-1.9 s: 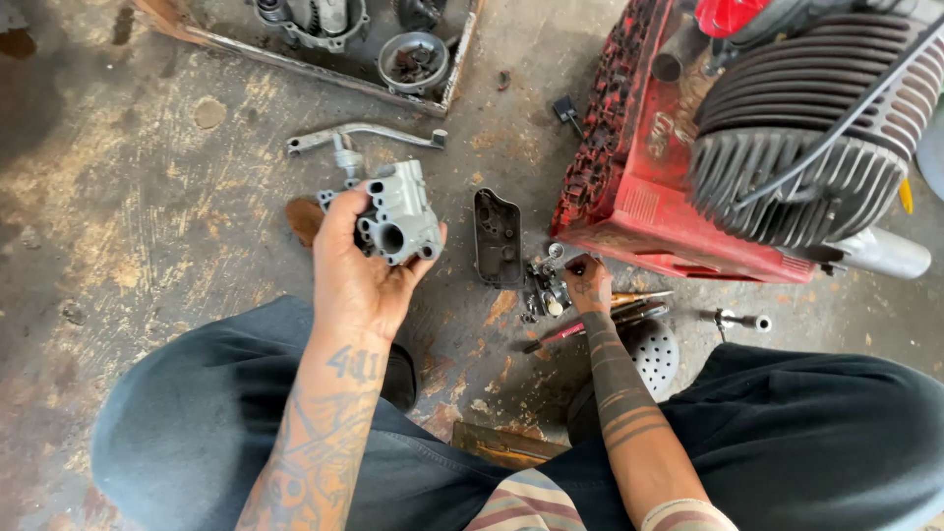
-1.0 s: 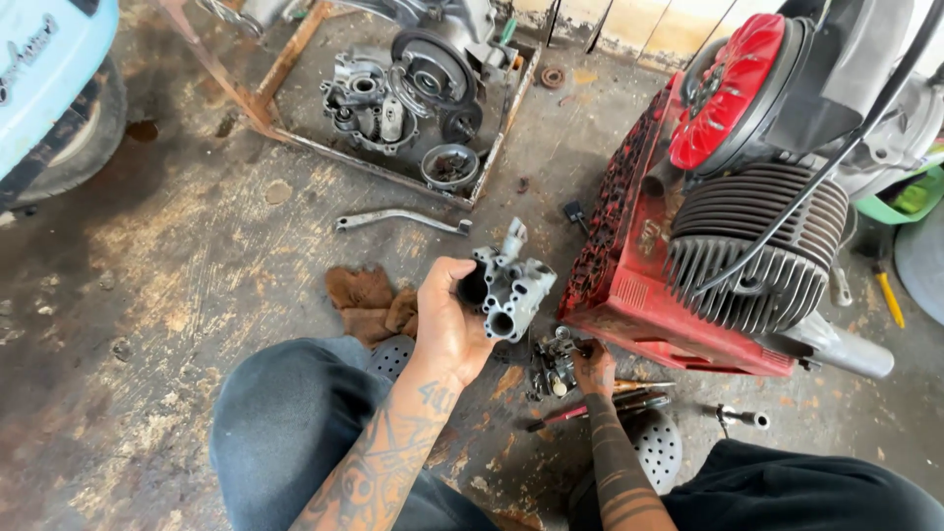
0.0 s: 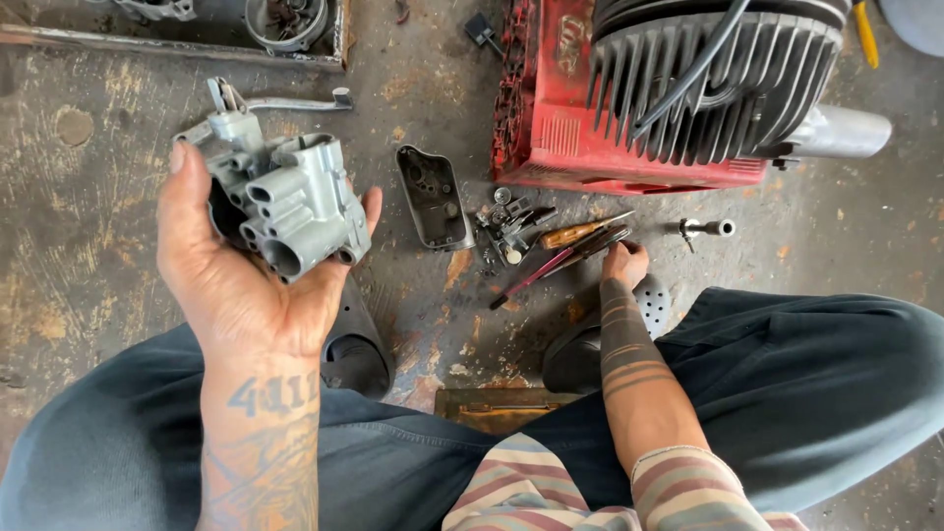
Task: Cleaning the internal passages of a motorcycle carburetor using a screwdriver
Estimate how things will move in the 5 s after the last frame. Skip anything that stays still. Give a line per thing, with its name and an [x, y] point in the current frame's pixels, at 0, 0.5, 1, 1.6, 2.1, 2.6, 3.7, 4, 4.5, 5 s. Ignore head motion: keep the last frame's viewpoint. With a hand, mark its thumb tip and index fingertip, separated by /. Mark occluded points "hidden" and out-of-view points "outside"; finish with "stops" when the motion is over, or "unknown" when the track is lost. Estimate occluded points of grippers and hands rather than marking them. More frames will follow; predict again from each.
grey metal carburetor body: [283, 195] [335, 156] [395, 159] [358, 187] [378, 203] [471, 190] [505, 219] [513, 225] [511, 224] [488, 211]
flathead screwdriver with amber handle: [578, 232] [578, 232] [578, 232] [581, 219] [611, 286] [932, 152] outside outside outside outside
left hand: [179, 162]/[235, 132] [276, 114]/[302, 95] [337, 98]/[376, 77] [310, 127]/[318, 102] [310, 139]/[342, 59] [474, 159]/[458, 85] [575, 250]/[541, 160] [585, 266]/[549, 171] [579, 269]/[548, 173] [562, 246]/[524, 157]
right hand: [618, 242]/[622, 243] [589, 241]/[597, 245] [549, 235]/[555, 216] [550, 223]/[552, 208] [589, 314]/[595, 234] unknown

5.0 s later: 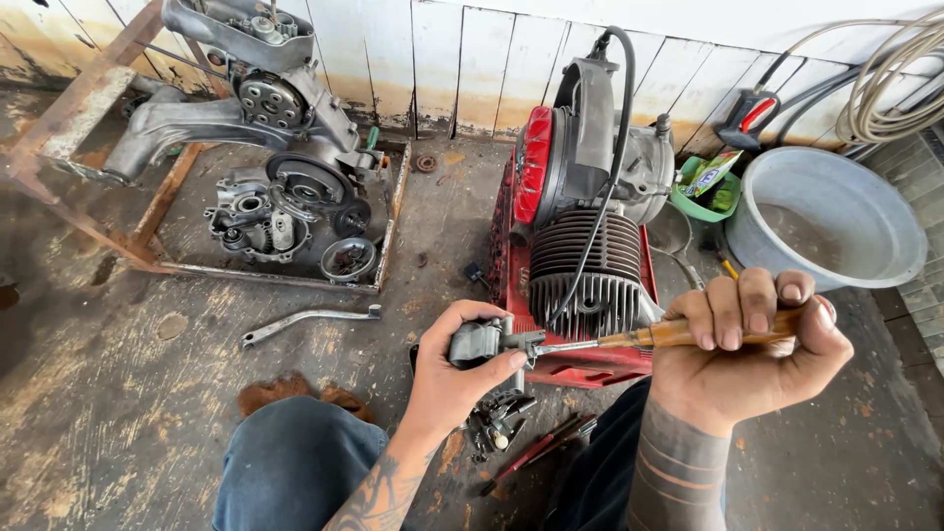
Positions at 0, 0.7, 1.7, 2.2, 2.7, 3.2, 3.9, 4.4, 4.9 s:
grey metal carburetor body: [487, 345] [488, 356] [490, 362] [492, 363] [493, 370] [495, 374] [499, 381] [507, 397] [476, 393]
flathead screwdriver with amber handle: [667, 335] [666, 345] [662, 351] [663, 349] [650, 347] [647, 353] [643, 346] [637, 349] [777, 343]
left hand: [521, 364]/[503, 323] [524, 378]/[504, 333] [525, 380]/[506, 340] [525, 380]/[508, 341] [484, 334]/[502, 333] [476, 340]/[500, 340] [477, 342]/[501, 346] [496, 349]/[520, 360] [437, 345]/[475, 346]
right hand: [827, 311]/[800, 298] [825, 305]/[796, 313] [812, 319]/[796, 315] [810, 318]/[792, 327] [793, 313]/[773, 326] [795, 319]/[776, 328] [777, 305]/[763, 322] [748, 315]/[738, 319] [895, 343]/[873, 368]

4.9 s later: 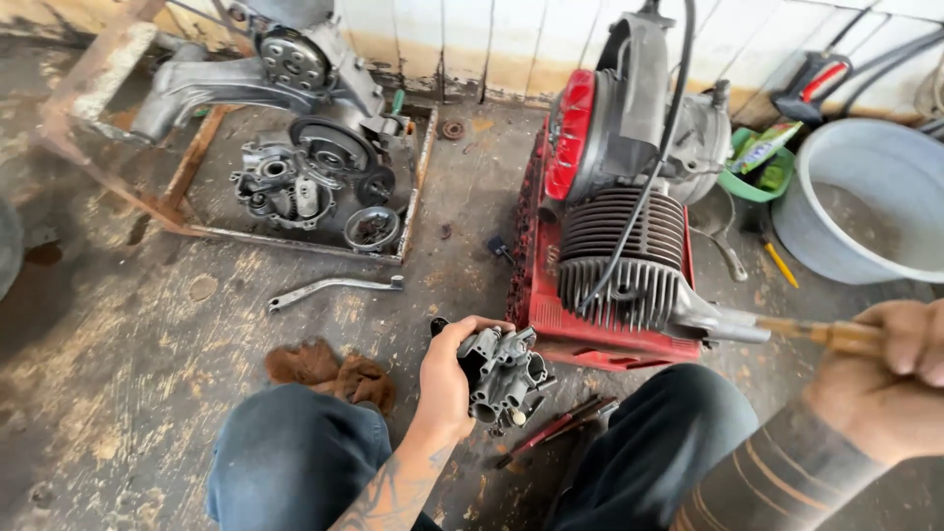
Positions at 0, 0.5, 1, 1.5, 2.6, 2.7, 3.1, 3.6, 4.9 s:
grey metal carburetor body: [501, 372] [453, 373] [464, 409] [509, 362] [309, 298] [307, 297] [323, 300] [323, 313] [340, 319]
flathead screwdriver with amber handle: [844, 338] [532, 381] [546, 408] [610, 409] [584, 321] [603, 295] [505, 394] [485, 405] [497, 410]
left hand: [463, 321]/[502, 324] [421, 324]/[443, 330] [451, 328]/[486, 355] [423, 348]/[511, 327] [260, 307]/[302, 243] [228, 305]/[298, 242] [232, 278]/[300, 243] [244, 293]/[302, 256] [269, 305]/[326, 266]
right hand: outside [483, 420]/[478, 326] [490, 422]/[487, 384] [540, 377]/[576, 359] [659, 317]/[650, 283] [649, 344]/[649, 311] [523, 447]/[494, 370] [503, 451]/[481, 386] [512, 448]/[485, 384]

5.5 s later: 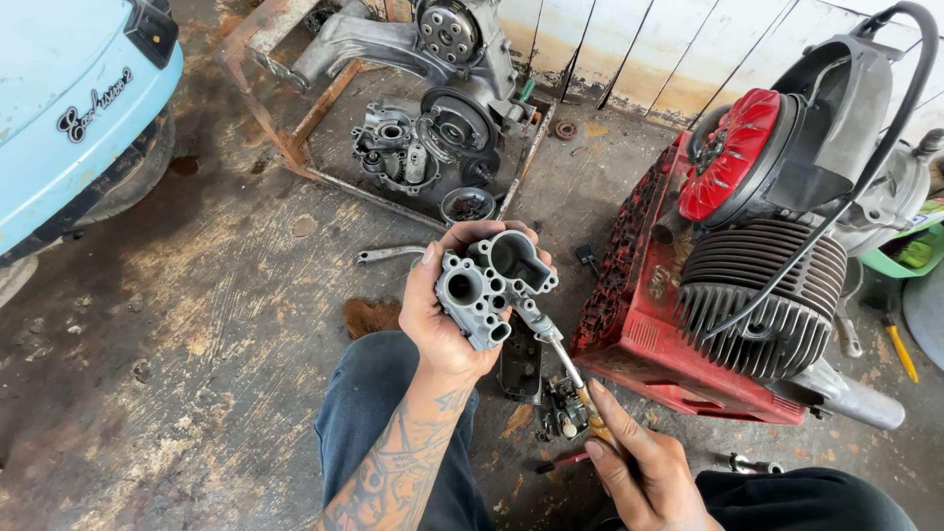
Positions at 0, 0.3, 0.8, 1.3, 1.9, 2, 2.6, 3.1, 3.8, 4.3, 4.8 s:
grey metal carburetor body: [491, 286] [490, 286] [504, 288] [485, 279] [496, 282] [496, 282] [500, 284] [503, 285] [505, 287] [507, 289] [513, 294]
flathead screwdriver with amber handle: [594, 416] [589, 406] [675, 370] [601, 412] [603, 411] [604, 408] [604, 407] [612, 395] stops
left hand: [431, 249]/[496, 229] [432, 250]/[493, 229] [450, 249]/[500, 229] [430, 244]/[485, 224] [441, 246]/[499, 228] [442, 247]/[500, 228] [446, 249]/[503, 232] [448, 251]/[507, 232] [454, 256]/[503, 232] [455, 255]/[502, 235] [461, 259]/[509, 239]
right hand: [598, 455]/[592, 389] [595, 452]/[594, 385] [666, 412]/[678, 341] [619, 452]/[593, 393] [617, 452]/[600, 390] [621, 452]/[604, 389] [622, 447]/[599, 386] [622, 428]/[628, 373] [632, 429]/[630, 395] [614, 437]/[637, 390] [616, 427]/[637, 396]

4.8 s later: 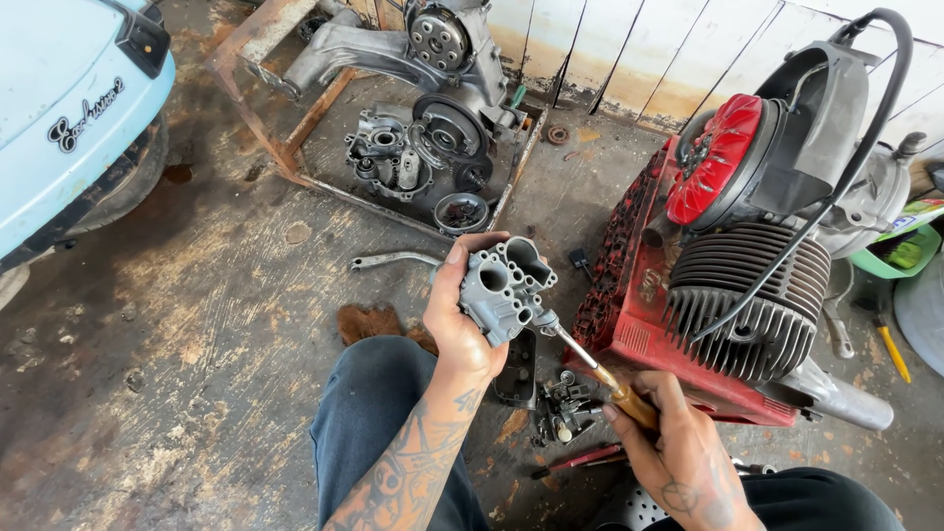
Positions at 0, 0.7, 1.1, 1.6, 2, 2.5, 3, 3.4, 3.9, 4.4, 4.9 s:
grey metal carburetor body: [506, 289] [505, 290] [510, 290] [520, 291] [525, 312] [581, 364] [578, 362] stops
flathead screwdriver with amber handle: [612, 385] [615, 384] [623, 386] [636, 393] [669, 392] [678, 381] [670, 382] [660, 382] [661, 392] [680, 370] [688, 374]
left hand: [454, 255]/[502, 235] [455, 255]/[503, 235] [460, 256]/[507, 237] [471, 257]/[523, 241] [487, 270]/[546, 270] [542, 313]/[584, 329] [544, 313]/[591, 326] [535, 311]/[569, 319] [532, 305]/[564, 309] [535, 306]/[579, 310] [541, 306]/[606, 321]
right hand: [612, 421]/[632, 389] [633, 420]/[632, 383] [631, 421]/[647, 393] [639, 425]/[653, 392] [635, 420]/[631, 396] [640, 413]/[637, 393] [633, 422]/[628, 402] [620, 427]/[626, 403] [630, 407]/[627, 404] [639, 392]/[636, 386] [642, 406]/[651, 395]

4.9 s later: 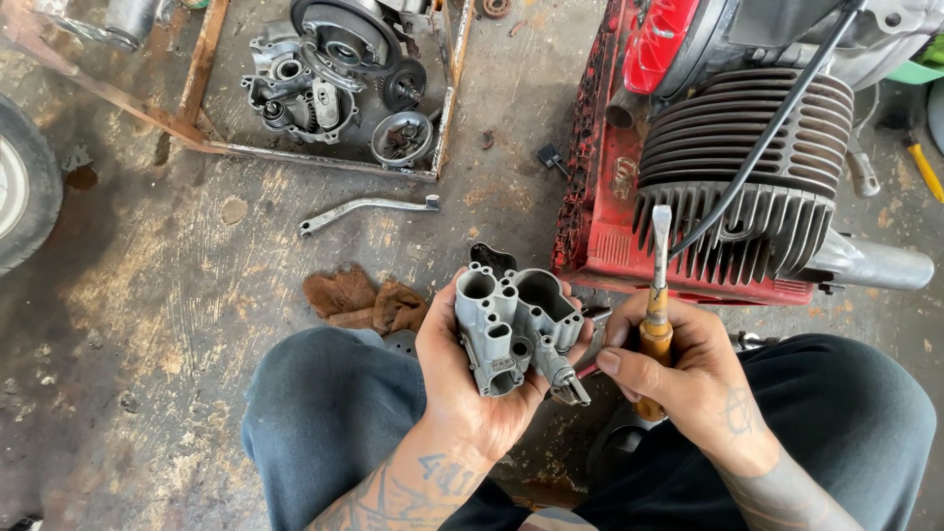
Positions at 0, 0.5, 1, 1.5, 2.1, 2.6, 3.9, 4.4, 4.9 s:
grey metal carburetor body: [515, 330] [513, 326] [491, 301] [396, 295] [396, 324] [372, 317] [411, 319] [399, 290] [378, 287]
flathead screwdriver with amber handle: [656, 316] [653, 330] [627, 340] [584, 421] [569, 399] [570, 382] [582, 373] [598, 392] [571, 423]
left hand: [463, 276]/[544, 278] [459, 274]/[533, 269] [424, 263]/[475, 246] [306, 266]/[373, 230] [310, 287]/[380, 256] [274, 288]/[351, 249] [339, 295]/[385, 253] [312, 264]/[373, 227] [289, 259]/[350, 224]
right hand: [607, 365]/[616, 350] [613, 363]/[611, 366] [594, 366]/[584, 361] [594, 426]/[569, 439] [577, 417]/[554, 403] [585, 424]/[583, 370] [583, 398]/[576, 362] [621, 397]/[567, 381] [593, 440]/[553, 431]

